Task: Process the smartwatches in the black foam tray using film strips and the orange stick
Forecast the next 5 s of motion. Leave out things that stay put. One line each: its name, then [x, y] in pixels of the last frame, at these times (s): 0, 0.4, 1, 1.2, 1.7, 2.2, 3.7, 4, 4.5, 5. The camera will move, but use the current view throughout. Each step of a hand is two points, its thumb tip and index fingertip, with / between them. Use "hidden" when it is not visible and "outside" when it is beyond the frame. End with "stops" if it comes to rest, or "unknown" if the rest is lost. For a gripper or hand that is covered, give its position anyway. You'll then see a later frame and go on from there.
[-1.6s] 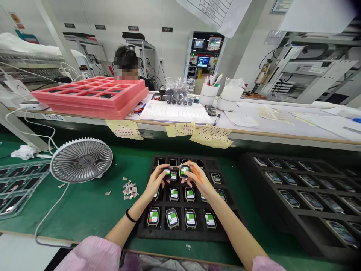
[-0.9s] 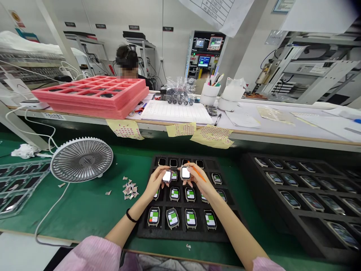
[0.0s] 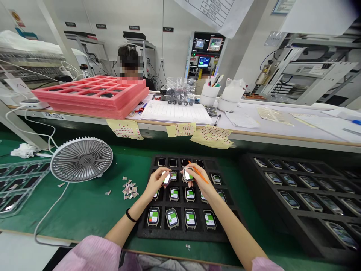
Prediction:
orange stick: [199, 174] [196, 174] [200, 175] [197, 176] [196, 173] [196, 171] [190, 181] [189, 181] [197, 179] [202, 182]
square smartwatch: [166, 178] [168, 174] [166, 179] [167, 177] [170, 172] [168, 172] [171, 184] [170, 184] [169, 182] [169, 181]
square smartwatch: [187, 175] [185, 172] [188, 176] [187, 174] [185, 171] [186, 171] [177, 181] [176, 181] stops
left hand: [170, 172]/[170, 172] [173, 177]/[171, 167] [171, 173]/[171, 173] [172, 174]/[172, 170] [170, 174]/[171, 162] [168, 172]/[170, 162] [173, 188]/[179, 175] [172, 189]/[179, 174] [172, 186]/[177, 172] [171, 186]/[176, 171]
right hand: [186, 169]/[186, 169] [183, 177]/[183, 167] [186, 170]/[186, 171] [185, 172]/[185, 168] [184, 174]/[184, 165] [187, 170]/[185, 165] [177, 185]/[173, 179] [175, 185]/[171, 177] [184, 171]/[177, 168] [195, 172]/[183, 184]

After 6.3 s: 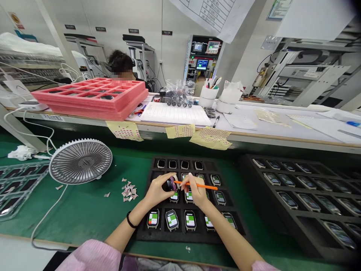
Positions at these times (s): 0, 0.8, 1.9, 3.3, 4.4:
orange stick: [196, 185] [187, 181] [190, 178] [221, 161] [190, 171]
square smartwatch: [169, 184] [168, 179] [166, 178] [157, 178] hidden
square smartwatch: [175, 182] [176, 176] [178, 175] [212, 167] [211, 166]
left hand: [171, 190]/[176, 174] [175, 184]/[174, 169] [173, 181]/[168, 168] [164, 177]/[164, 175] [173, 173]/[173, 174]
right hand: [189, 175]/[179, 188] [173, 182]/[184, 182] [179, 175]/[187, 178] [215, 164]/[217, 163] [188, 173]/[184, 170]

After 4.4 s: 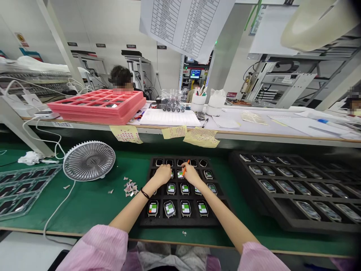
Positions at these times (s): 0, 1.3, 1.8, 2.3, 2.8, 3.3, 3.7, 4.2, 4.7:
orange stick: [186, 168] [185, 167] [188, 165] [185, 168] [184, 174] [189, 188] [188, 184] [186, 184] [189, 186]
square smartwatch: [170, 174] [171, 173] [167, 166] [168, 168] [168, 178] stops
square smartwatch: [180, 174] [181, 171] [182, 163] [179, 167] [178, 177] stops
left hand: [170, 170]/[170, 171] [172, 177]/[173, 169] [170, 170]/[169, 162] [173, 173]/[169, 165] [170, 184]/[171, 174] [165, 187]/[170, 185] [166, 184]/[169, 178] [167, 186]/[169, 183] [167, 186]/[170, 181]
right hand: [183, 170]/[180, 167] [181, 166]/[178, 165] [180, 168]/[178, 158] [177, 176]/[177, 162] [179, 183]/[176, 170] [183, 191]/[178, 182] [181, 186]/[178, 174] [180, 187]/[176, 177] [183, 189]/[180, 182]

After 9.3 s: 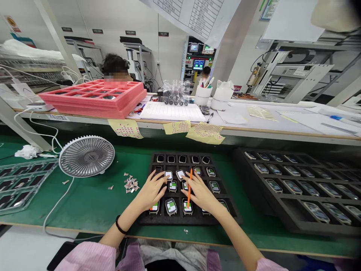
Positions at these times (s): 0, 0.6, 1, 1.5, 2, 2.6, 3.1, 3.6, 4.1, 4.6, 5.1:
orange stick: [190, 188] [185, 182] [185, 182] [188, 188] [184, 183] [188, 184] [192, 185] [182, 174] [192, 185] [191, 188] [187, 185]
left hand: [166, 187]/[170, 184] [167, 181]/[171, 176] [167, 181]/[170, 175] [166, 188]/[171, 183] [165, 182]/[169, 178] [169, 180]/[171, 179] [172, 183]/[172, 177] [171, 179]/[173, 170] [169, 187]/[174, 179] [170, 187]/[175, 180] [166, 186]/[170, 177]
right hand: [183, 190]/[179, 179] [179, 184]/[177, 175] [179, 183]/[176, 174] [181, 191]/[178, 178] [178, 186]/[175, 176] [182, 185]/[180, 178] [184, 186]/[182, 179] [179, 180]/[180, 176] [186, 187]/[183, 178] [185, 188]/[182, 177] [181, 186]/[177, 177]

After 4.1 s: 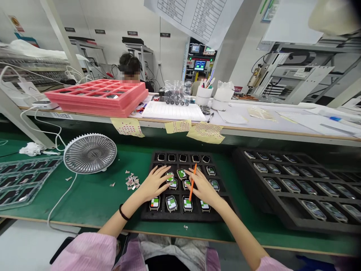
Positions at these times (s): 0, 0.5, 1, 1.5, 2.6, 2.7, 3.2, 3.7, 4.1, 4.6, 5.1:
orange stick: [192, 183] [192, 186] [187, 183] [191, 187] [188, 176] [186, 174] [183, 170] [188, 168] [199, 171] [200, 173] [201, 175]
square smartwatch: [170, 177] [170, 176] [170, 176] [170, 176] [170, 175] [170, 176] [172, 178] [171, 177] [183, 171] stops
left hand: [170, 184]/[175, 177] [171, 185]/[175, 178] [167, 184]/[171, 175] [167, 192]/[172, 182] [169, 182]/[173, 176] [169, 182]/[173, 177] [172, 183]/[175, 177] [173, 180]/[174, 175] [183, 174]/[184, 172] [183, 177]/[187, 172] [181, 176]/[187, 173]
right hand: [186, 184]/[183, 176] [186, 185]/[183, 175] [181, 184]/[177, 175] [185, 188]/[181, 176] [182, 177]/[186, 176] [181, 176]/[184, 174] [179, 173]/[181, 169] [181, 168]/[186, 169] [192, 168]/[196, 173] [194, 170]/[199, 176] [194, 172]/[199, 177]

